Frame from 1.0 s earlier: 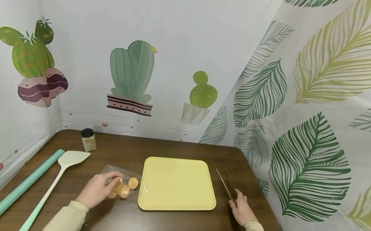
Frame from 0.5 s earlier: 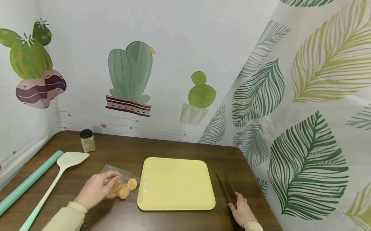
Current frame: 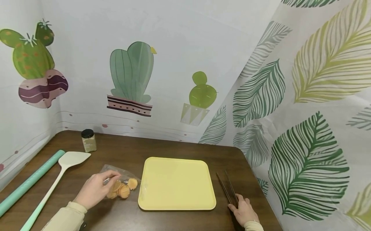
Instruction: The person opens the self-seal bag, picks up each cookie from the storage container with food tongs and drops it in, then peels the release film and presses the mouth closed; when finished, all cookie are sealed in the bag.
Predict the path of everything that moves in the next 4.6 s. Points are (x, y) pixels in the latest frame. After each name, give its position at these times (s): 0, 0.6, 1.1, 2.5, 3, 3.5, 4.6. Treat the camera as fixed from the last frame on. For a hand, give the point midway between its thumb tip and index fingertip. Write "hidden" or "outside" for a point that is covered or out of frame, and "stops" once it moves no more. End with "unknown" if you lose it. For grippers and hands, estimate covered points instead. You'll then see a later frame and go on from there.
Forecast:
left hand: (119, 177) (118, 176) (117, 174) (117, 170) (118, 168) (119, 168) (109, 177)
right hand: (233, 200) (234, 196) (231, 190) (191, 180) (152, 184) (144, 175) (134, 160)

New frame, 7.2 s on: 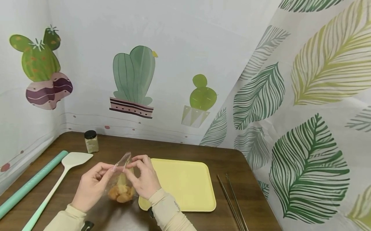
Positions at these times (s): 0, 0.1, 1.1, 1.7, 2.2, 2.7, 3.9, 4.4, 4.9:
clear self-seal bag of cookies: (122, 182) (121, 182) (118, 179) (118, 181) (116, 185) stops
left hand: (116, 169) (113, 168) (103, 166) (111, 164) (111, 166) (112, 169) (114, 169) stops
right hand: (126, 170) (129, 168) (143, 160) (122, 163) (109, 163) (107, 165) (111, 163) (114, 162) (120, 159)

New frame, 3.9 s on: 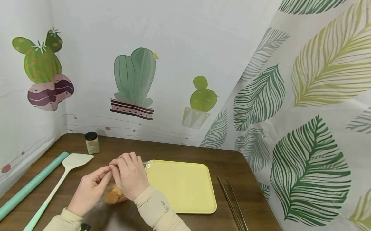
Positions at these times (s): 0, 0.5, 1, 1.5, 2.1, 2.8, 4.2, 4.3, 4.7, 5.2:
thin release film strip: hidden hidden hidden (129, 161) (140, 159) (150, 157) (138, 193) (135, 204) (134, 215) (133, 222)
left hand: (115, 171) (115, 170) (116, 170) (114, 169) (113, 168) (109, 167) (104, 165) (103, 165) unknown
right hand: (111, 165) (114, 163) (121, 161) (132, 156) (151, 150) (169, 147) (141, 172) (135, 181) (130, 194) (133, 180)

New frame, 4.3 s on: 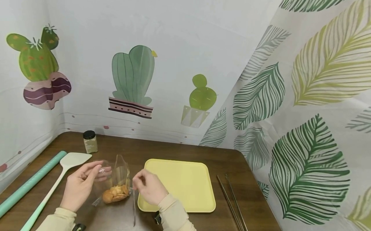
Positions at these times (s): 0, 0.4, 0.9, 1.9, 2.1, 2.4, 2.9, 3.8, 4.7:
thin release film strip: (134, 204) (133, 215) (132, 221) stops
right hand: (133, 180) (129, 193) (131, 179) (130, 167) (132, 166) (134, 166) (136, 168) (136, 169) (138, 164)

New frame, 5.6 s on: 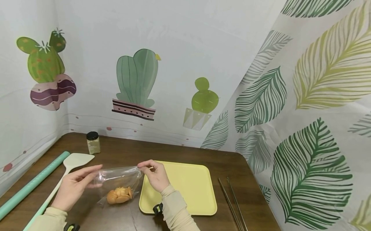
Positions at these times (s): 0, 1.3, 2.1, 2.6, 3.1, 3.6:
right hand: (139, 167) (139, 167) (134, 173) (137, 173) stops

